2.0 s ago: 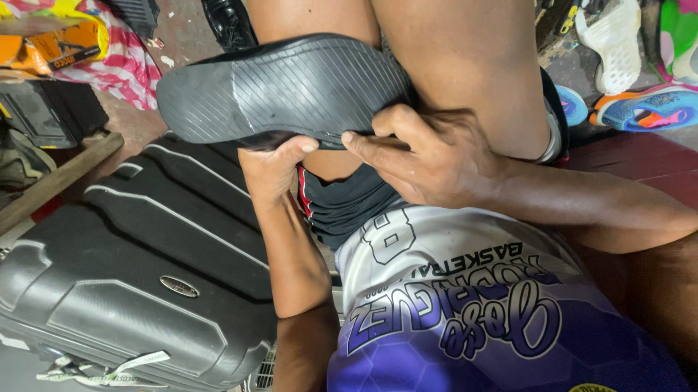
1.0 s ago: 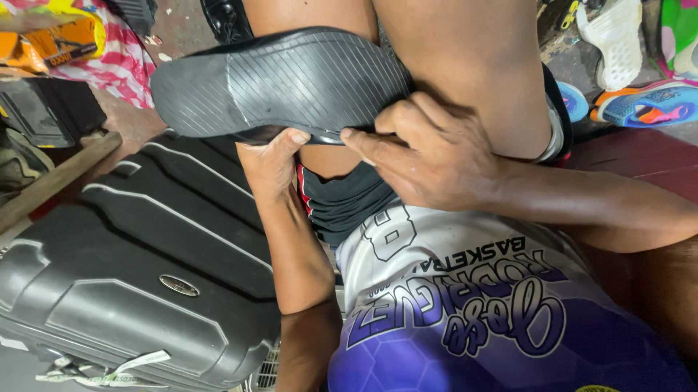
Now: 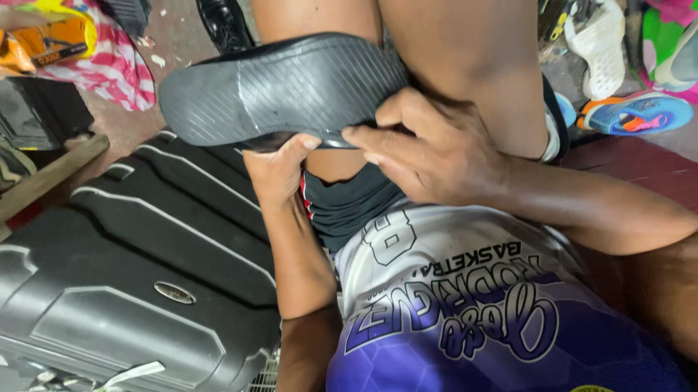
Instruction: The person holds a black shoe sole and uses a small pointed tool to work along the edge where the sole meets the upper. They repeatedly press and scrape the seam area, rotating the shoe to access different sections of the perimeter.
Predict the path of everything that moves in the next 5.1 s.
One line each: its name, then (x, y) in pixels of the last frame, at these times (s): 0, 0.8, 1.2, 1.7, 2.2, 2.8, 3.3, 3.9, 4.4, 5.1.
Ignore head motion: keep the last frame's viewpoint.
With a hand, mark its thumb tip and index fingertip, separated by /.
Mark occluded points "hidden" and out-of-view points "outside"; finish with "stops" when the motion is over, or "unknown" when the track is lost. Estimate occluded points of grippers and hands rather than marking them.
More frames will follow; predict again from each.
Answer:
left hand: (317, 134)/(291, 103) (317, 134)/(286, 99) (316, 131)/(282, 96) (310, 132)/(276, 93) (310, 134)/(275, 95) (316, 137)/(283, 100) (314, 137)/(282, 99) (324, 133)/(294, 100) (320, 137)/(288, 101) (319, 136)/(283, 99)
right hand: (373, 157)/(352, 132) (364, 149)/(340, 129) (364, 149)/(335, 127) (373, 157)/(344, 134) (368, 153)/(343, 138) (362, 156)/(339, 127) (365, 149)/(340, 131) (367, 145)/(348, 119) (369, 147)/(347, 132) (376, 152)/(357, 127)

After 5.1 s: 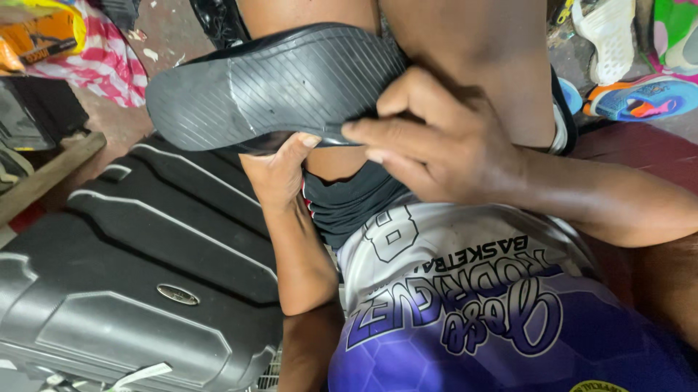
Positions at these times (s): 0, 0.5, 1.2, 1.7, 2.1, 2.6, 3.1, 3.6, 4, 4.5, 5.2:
black shoe with ribbed sole: (279, 88) (282, 83) (276, 90) (272, 88) (278, 86) (282, 91) (290, 88) (271, 116) (256, 143) (262, 151) (280, 113)
wooden-handled pointed tool: (363, 135) (354, 128) (362, 126) (375, 142) (358, 135) (351, 138) (332, 136) (453, 60) (497, 115) (508, 186) (436, 149)
left hand: (314, 132)/(276, 94) (317, 132)/(282, 97) (309, 130)/(272, 94) (285, 136)/(244, 90) (301, 133)/(268, 96) (306, 137)/(276, 101) (308, 136)/(271, 97) (283, 164)/(227, 113) (271, 200)/(197, 125) (232, 189)/(199, 123) (285, 160)/(265, 137)
right hand: (374, 151)/(353, 126) (367, 146)/(338, 129) (352, 136)/(330, 111) (389, 160)/(366, 140) (376, 152)/(348, 137) (367, 154)/(337, 139) (349, 155)/(310, 135) (436, 79)/(434, 43) (465, 135)/(467, 89) (481, 218)/(471, 157) (419, 160)/(390, 120)

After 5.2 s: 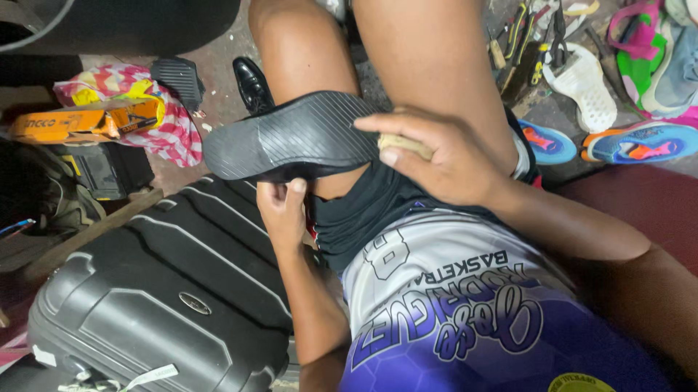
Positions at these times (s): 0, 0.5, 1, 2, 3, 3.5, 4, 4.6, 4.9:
black shoe with ribbed sole: (292, 137) (296, 124) (296, 124) (296, 124) (296, 124) (296, 124) (322, 131) (310, 117) (319, 128)
wooden-handled pointed tool: (397, 143) (359, 191) (344, 186) (345, 170) (408, 132) (470, 86) outside outside outside
left hand: (297, 176)/(282, 158) (232, 209)/(224, 183) (271, 171)/(268, 154) (283, 164)/(284, 146) (335, 119)/(338, 107) (387, 128)/(343, 74) (332, 129)/(293, 96) (298, 153)/(250, 160) (221, 144)/(213, 135)
right hand: (385, 152)/(359, 122) (353, 202)/(326, 179) (344, 190)/(317, 170) (343, 180)/(321, 156) (395, 143)/(378, 114) (462, 93)/(438, 64) outside (483, 24)/(490, 7) (494, 10)/outside

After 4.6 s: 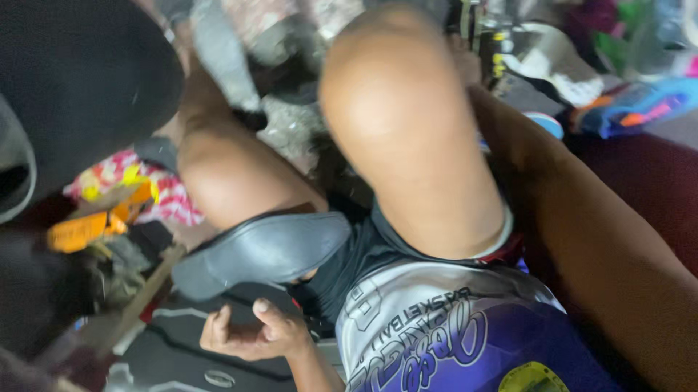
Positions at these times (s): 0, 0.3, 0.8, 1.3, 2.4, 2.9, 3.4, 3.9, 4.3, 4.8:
black shoe with ribbed sole: (262, 253) (283, 232) (236, 241) (235, 234) (234, 226) (233, 223) (240, 220) (238, 216) (238, 217) (233, 225)
wooden-handled pointed tool: (479, 55) (480, 72) (482, 108) (306, 298) (280, 280) (272, 273) (281, 273) (267, 271) (267, 281) (249, 270)
left hand: (253, 301)/(218, 311) (196, 293)/(194, 269) (169, 283)/(179, 247) (194, 260)/(186, 238) (168, 270)/(176, 232) (170, 265)/(183, 223) (174, 262)/(187, 219) (174, 261)/(189, 217) (177, 264)/(189, 222) (178, 268)/(204, 238)
right hand: (431, 61)/(433, 42) (434, 54)/(438, 34) (482, 90)/(475, 57) (306, 298)/(282, 287) (306, 294)/(264, 281) (297, 284)/(257, 276) (299, 281)/(267, 273) (287, 281)/(253, 271) (277, 290)/(251, 284) (270, 280)/(239, 273)

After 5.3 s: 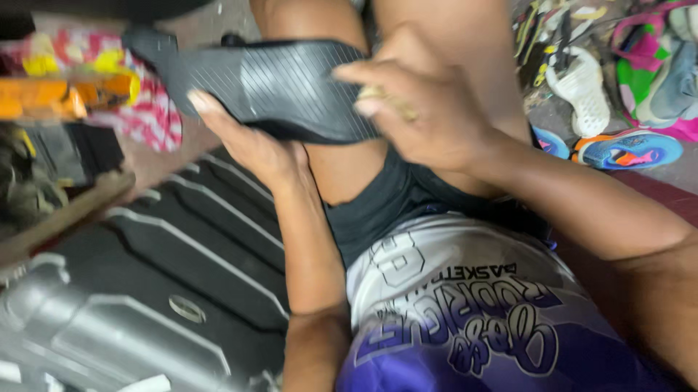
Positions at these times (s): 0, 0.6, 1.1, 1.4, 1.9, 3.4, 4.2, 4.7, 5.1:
black shoe with ribbed sole: (278, 89) (287, 80) (290, 76) (284, 104) (369, 89) (323, 116) (334, 121) (329, 117) (324, 111)
wooden-handled pointed tool: (382, 100) (372, 135) (347, 125) (460, 71) outside (368, 109) (331, 79) (376, 111) (365, 100)
left hand: (197, 104)/(211, 64) (234, 64)/(246, 45) (234, 65)/(245, 45) (191, 120)/(214, 71) (248, 214)/(266, 138) (301, 104)/(261, 80) (311, 98)/(271, 70) (302, 98)/(267, 70) (300, 92)/(265, 68)
right hand: (357, 115)/(340, 89) (380, 154)/(357, 132) (361, 142)/(335, 117) (430, 82)/(437, 71) outside (378, 136)/(357, 100) (344, 103)/(321, 69) (386, 137)/(368, 102) (377, 128)/(358, 92)

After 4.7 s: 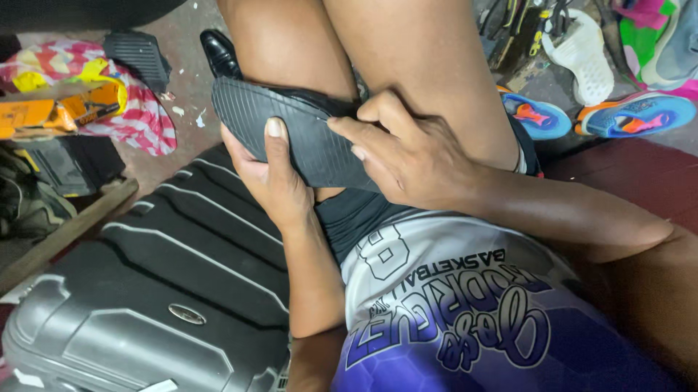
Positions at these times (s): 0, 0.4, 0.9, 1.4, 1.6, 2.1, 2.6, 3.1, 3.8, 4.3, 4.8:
wooden-handled pointed tool: (347, 128) (336, 117) (316, 111) (337, 116) (341, 128) (318, 112) (338, 124) (328, 111) (318, 114) (336, 119) (344, 126)
right hand: (361, 152)/(337, 122) (353, 143)/(327, 111) (333, 132)/(302, 104) (348, 139)/(325, 112) (355, 153)/(332, 124) (339, 138)/(310, 109) (351, 146)/(326, 115) (339, 129)/(314, 97) (339, 141)/(312, 109) (353, 148)/(328, 115) (362, 151)/(336, 121)

